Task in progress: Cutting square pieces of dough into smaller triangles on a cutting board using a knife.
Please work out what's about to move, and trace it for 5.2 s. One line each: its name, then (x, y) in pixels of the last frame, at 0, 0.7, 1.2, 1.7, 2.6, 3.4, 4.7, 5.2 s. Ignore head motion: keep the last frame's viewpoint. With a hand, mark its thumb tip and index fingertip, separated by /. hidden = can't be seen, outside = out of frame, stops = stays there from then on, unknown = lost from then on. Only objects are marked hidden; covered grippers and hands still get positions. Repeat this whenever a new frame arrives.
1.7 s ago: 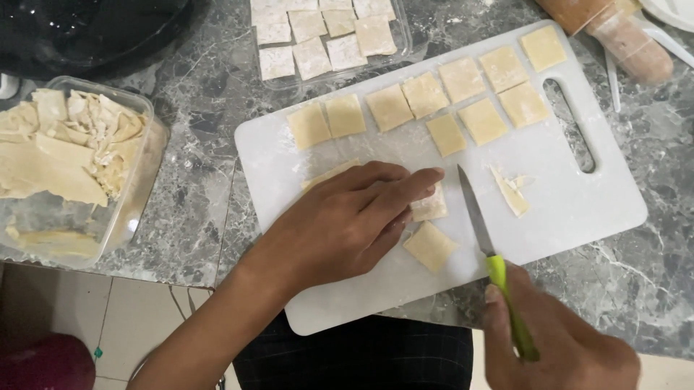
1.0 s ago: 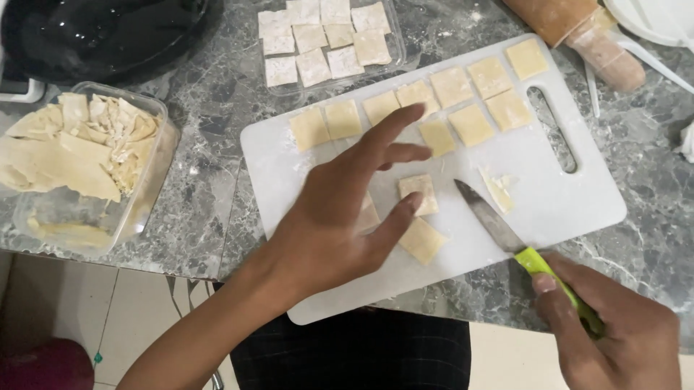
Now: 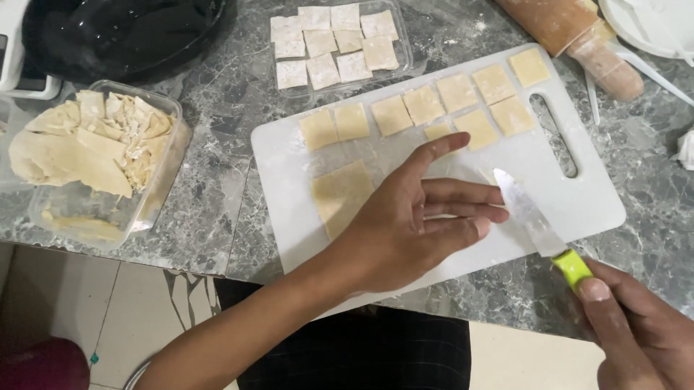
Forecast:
green-handled knife: (564, 256) (580, 252) (586, 255) (543, 260) (562, 263) stops
flour-dusted dough square: (423, 196) (423, 196) (423, 196) (423, 196) (428, 197) (417, 173) (396, 206) (394, 212)
left hand: (485, 225)/(471, 139) (509, 191)/(491, 118) (464, 197)/(483, 167) (373, 235)/(409, 212) (394, 205)/(460, 168) (366, 204)/(456, 171) (365, 221)/(419, 206) (417, 189)/(453, 113)
right hand: (589, 281)/(578, 258) (602, 287)/(588, 261) (609, 289)/(587, 274) (568, 288)/(562, 264) (585, 293)/(579, 268) stops

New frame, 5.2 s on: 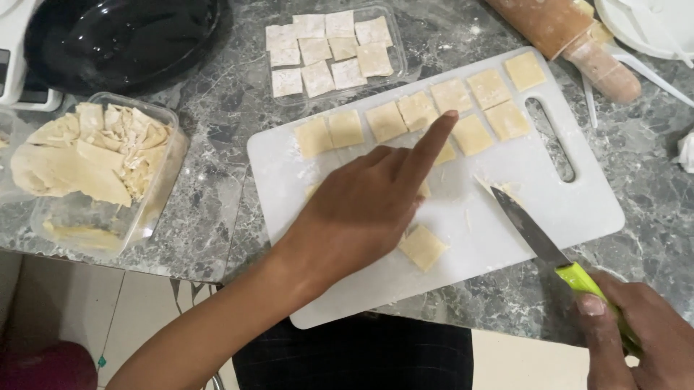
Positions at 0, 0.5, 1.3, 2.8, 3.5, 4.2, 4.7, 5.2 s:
green-handled knife: (566, 268) (568, 269) (544, 267) (464, 284) (455, 286) (458, 286) (561, 264) (563, 267)
pale yellow dough square: (420, 188) (405, 158) (397, 156) stops
pale yellow dough square: (423, 247) (423, 247) (427, 245) (435, 219) (433, 219) (440, 221) (442, 223) hidden
left hand: (413, 193)/(447, 117) (404, 177)/(426, 90) (407, 257)/(453, 196) (402, 231)/(413, 169) (401, 229)/(416, 175) (405, 234)/(413, 177) (420, 237)/(433, 170) (481, 251)/(453, 137)
right hand: (589, 298)/(581, 273) (592, 303)/(585, 272) (570, 299)/(560, 269) (476, 315)/(475, 292) (461, 322)/(470, 300) (468, 317)/(471, 296) (577, 291)/(567, 263) (584, 293)/(573, 273)

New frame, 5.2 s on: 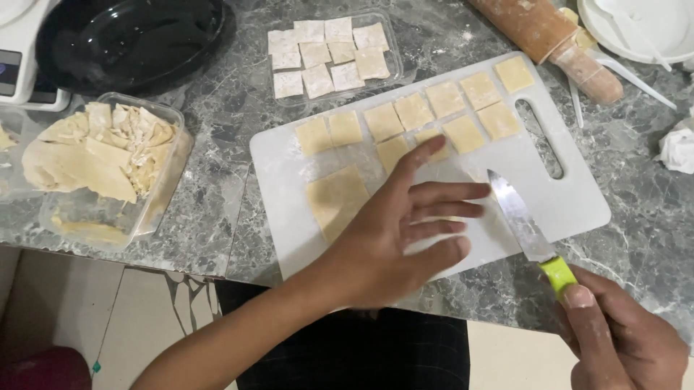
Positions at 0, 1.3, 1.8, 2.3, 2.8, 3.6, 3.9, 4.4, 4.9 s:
green-handled knife: (551, 261) (588, 236) (591, 237) (591, 238) (586, 239) (584, 243) (584, 243) (588, 243) (592, 243)
flour-dusted dough square: hidden hidden (383, 219) (383, 219) (383, 219) (383, 218) (386, 218) (343, 206) (337, 210)
pale yellow dough square: hidden (441, 205) (270, 152) (280, 145) stops
left hand: (469, 241)/(444, 137) (429, 209)/(451, 192) (264, 151)/(262, 120) (274, 143)/(263, 106) (351, 224)/(350, 204) (392, 233)/(374, 206) (390, 233)/(385, 214) (341, 200)/(350, 193) (343, 232)/(344, 190)
right hand: (570, 285)/(560, 267) (599, 257)/(594, 250) (602, 259)/(590, 252) (603, 260)/(594, 248) (596, 263)/(594, 251) (593, 263)/(589, 254) (591, 264)/(588, 254) (595, 263)/(598, 253) (603, 269)/(607, 255)

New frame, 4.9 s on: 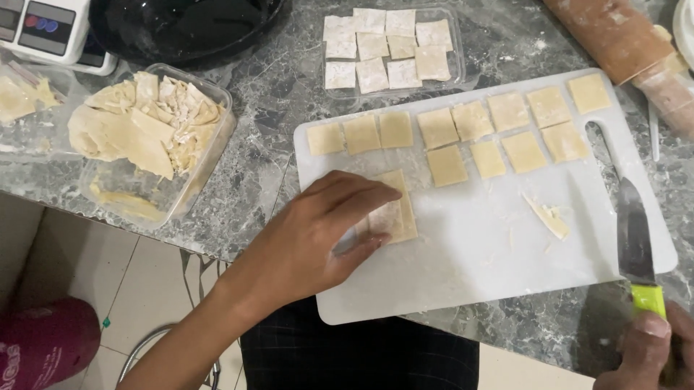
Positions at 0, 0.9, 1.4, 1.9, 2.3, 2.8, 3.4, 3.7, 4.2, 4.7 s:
green-handled knife: (645, 285) (649, 288) (649, 289) (640, 284) (535, 287) (493, 287) (503, 287) (466, 285) (444, 276) (442, 276)
flour-dusted dough square: (385, 218) (399, 222) (399, 222) (395, 219) (388, 220) (388, 224) (395, 226) stops
large dough piece: (388, 208) (388, 208) (388, 208) (388, 208) (381, 209) (383, 212) (384, 225) stops
left hand: (389, 241)/(396, 198) (401, 247)/(413, 188) (403, 258)/(407, 197) (386, 261)/(387, 210) (346, 236)/(345, 164) (345, 237)/(341, 167) (356, 254)/(361, 207) (351, 246)/(356, 199) (353, 244)/(351, 205) (354, 244)/(347, 202)
right hand: (656, 316)/(659, 300) (660, 313)/(654, 305) (661, 311)/(648, 300) (651, 312)/(646, 302) (537, 316)/(516, 320) (490, 307)/(507, 296) (498, 311)/(515, 297) (472, 305)/(482, 296) (454, 297)/(467, 285) (450, 293)/(463, 285)

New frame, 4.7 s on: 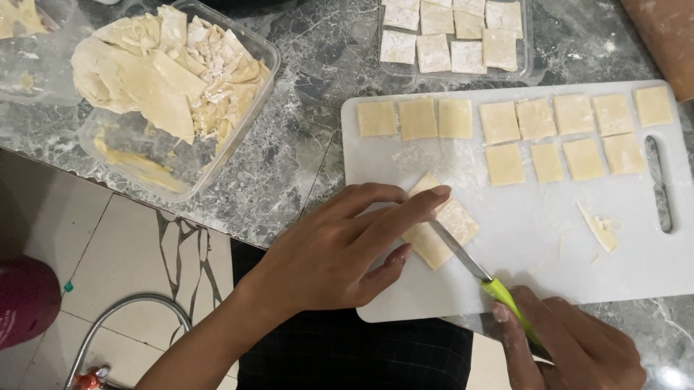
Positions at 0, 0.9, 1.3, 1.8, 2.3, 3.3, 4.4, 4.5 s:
green-handled knife: (490, 282) (487, 285) (486, 283) (488, 285) (488, 282) (480, 270) (472, 255) (484, 268)
large dough piece: (436, 221) (431, 220) (432, 223) (431, 224) (432, 219) (428, 219) (432, 219) (446, 207)
left hand: (410, 243)/(432, 200) (398, 218)/(394, 141) (401, 219)/(395, 142) (404, 221)/(397, 142) (404, 218)/(393, 143) (399, 218)/(389, 146) stops
right hand: (501, 300)/(512, 294) (495, 311)/(508, 295) (492, 307)/(503, 295) (494, 311)/(508, 299) (498, 306)/(507, 293) (495, 297)/(504, 281) (488, 288)/(494, 265) (496, 303)/(510, 278)

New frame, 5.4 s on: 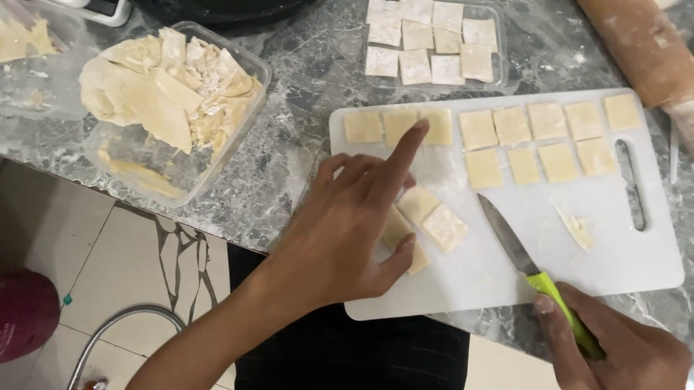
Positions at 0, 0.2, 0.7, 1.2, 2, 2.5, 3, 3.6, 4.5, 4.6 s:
green-handled knife: (536, 275) (557, 287) (577, 302) (575, 301) (573, 298) (576, 292) (541, 263) (523, 260) stops
flour-dusted dough square: (445, 227) (455, 234) (473, 247) (487, 270) (484, 266) (480, 268) stops
large dough piece: (427, 213) (439, 217) (456, 224) (485, 246) stops
left hand: (413, 244)/(418, 132) (424, 238)/(467, 129) (425, 243)/(480, 131) (473, 231)/(530, 139) (472, 288)/(512, 220) (472, 284)/(511, 231) (466, 304)/(496, 254) (451, 242)/(480, 193) stops
right hand: (546, 309)/(534, 289) (565, 313)/(562, 301) (581, 322)/(582, 311) (584, 327)/(580, 311) (586, 320)/(583, 306) (593, 313)/(583, 298) (574, 285)/(566, 262) (550, 280)/(547, 256) (557, 277)/(546, 255) (555, 276)/(543, 254)

